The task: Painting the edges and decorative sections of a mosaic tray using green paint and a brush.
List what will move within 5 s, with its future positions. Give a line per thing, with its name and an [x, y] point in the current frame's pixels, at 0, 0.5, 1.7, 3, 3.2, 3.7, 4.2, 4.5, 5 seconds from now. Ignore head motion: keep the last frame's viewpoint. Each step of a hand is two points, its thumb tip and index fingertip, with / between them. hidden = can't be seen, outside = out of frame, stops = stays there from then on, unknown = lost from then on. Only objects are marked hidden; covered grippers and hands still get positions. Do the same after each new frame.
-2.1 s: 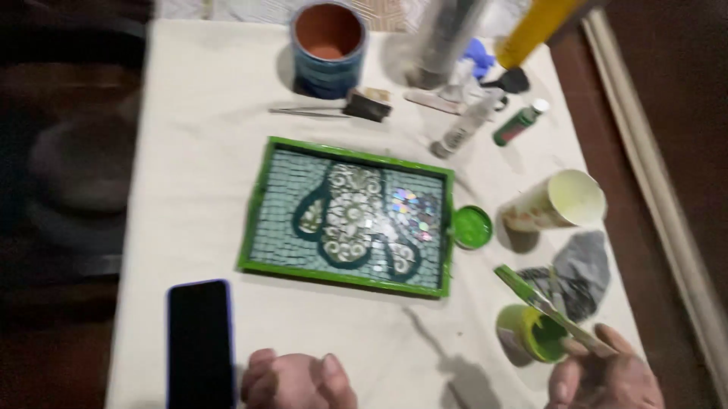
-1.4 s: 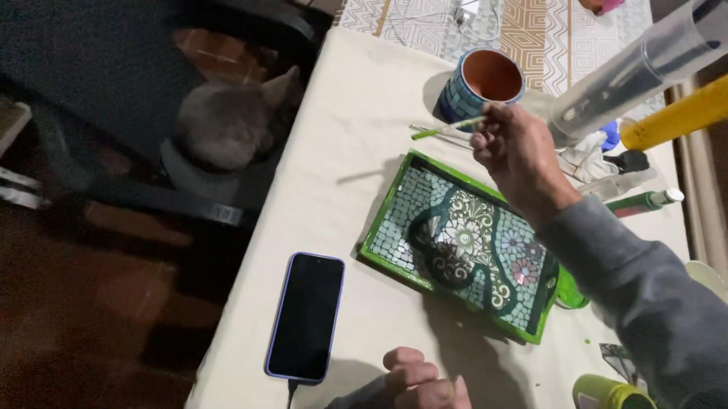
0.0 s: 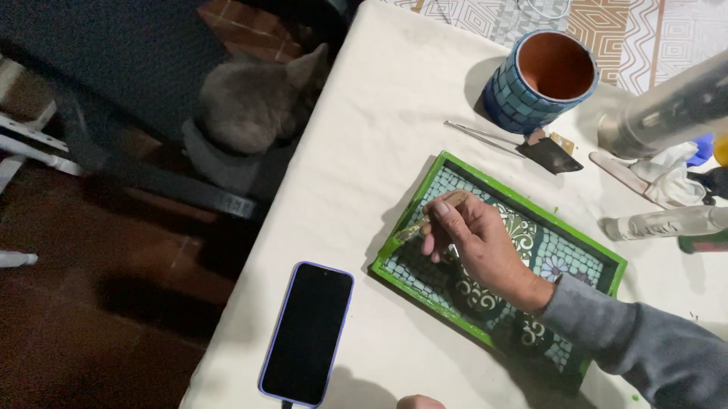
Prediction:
wooden-handled paintbrush: [423, 223] [421, 230] [426, 222] [433, 216] [440, 209] [447, 202] [445, 216] [457, 201] [458, 196]
right hand: [440, 202]/[432, 215] [436, 218]/[425, 223] [447, 208]/[434, 211] [453, 206]/[440, 205] [467, 197]/[452, 196] [475, 193]/[459, 190] [462, 216]/[457, 211] [474, 204]/[470, 195] [477, 186]/[469, 187]

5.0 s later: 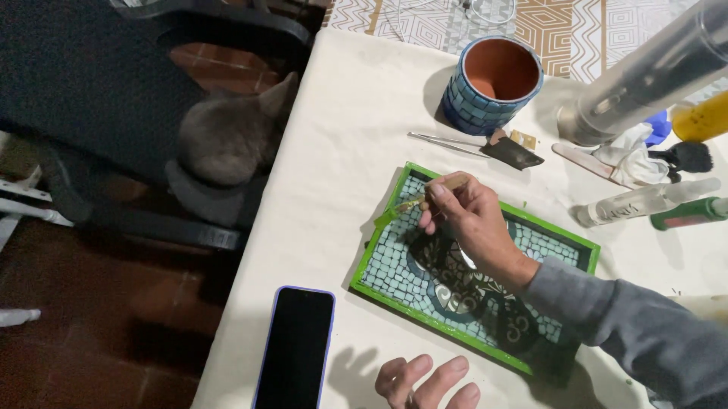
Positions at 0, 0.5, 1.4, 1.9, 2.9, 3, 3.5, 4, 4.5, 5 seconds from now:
wooden-handled paintbrush: [421, 201] [426, 188] [431, 180] [434, 177] [420, 205] [419, 210] [418, 216] [419, 228] [422, 223] [429, 207]
right hand: [436, 189]/[431, 191] [443, 176]/[436, 180] [446, 167]/[442, 168] [448, 164]/[446, 168] [431, 227]/[418, 203] [428, 231]/[416, 208] [431, 238]/[416, 214] [429, 244]/[413, 225] [432, 240]/[420, 221] [436, 228]/[428, 205]

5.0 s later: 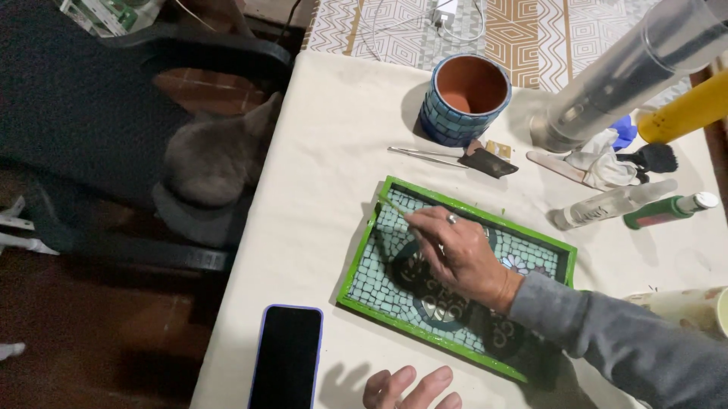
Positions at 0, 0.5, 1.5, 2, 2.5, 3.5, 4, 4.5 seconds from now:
wooden-handled paintbrush: [409, 217] [407, 234] [408, 231] [433, 198] [430, 207] [432, 213] [428, 223] [427, 228]
left hand: [458, 401]/[457, 391] [457, 401]/[457, 391] [456, 405]/[456, 398] [450, 399]/[451, 395] [443, 389]/[444, 387] [438, 393]/[447, 387] [436, 397]/[442, 393] [438, 400]/[445, 393]
right hand: [417, 236]/[408, 215] [414, 248]/[406, 235] [419, 246]/[409, 234] [438, 199]/[443, 199] [429, 205]/[435, 211] [427, 217]/[437, 220] [424, 226]/[430, 228] [422, 231]/[431, 238]

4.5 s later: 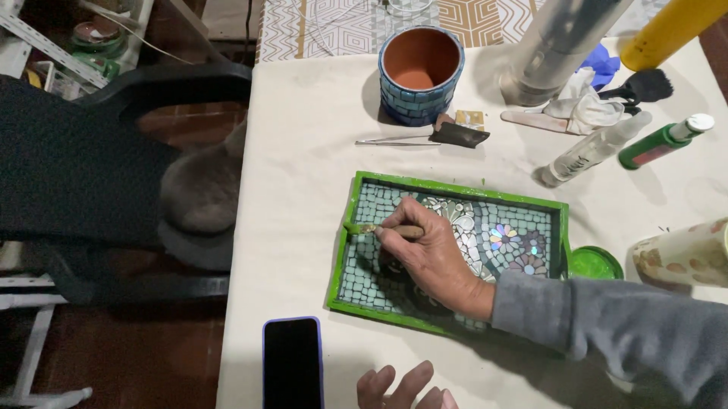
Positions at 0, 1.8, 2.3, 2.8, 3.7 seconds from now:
wooden-handled paintbrush: [383, 231] [379, 272] outside outside outside
right hand: [379, 234]/[390, 240] [395, 287]/[394, 279] outside outside outside

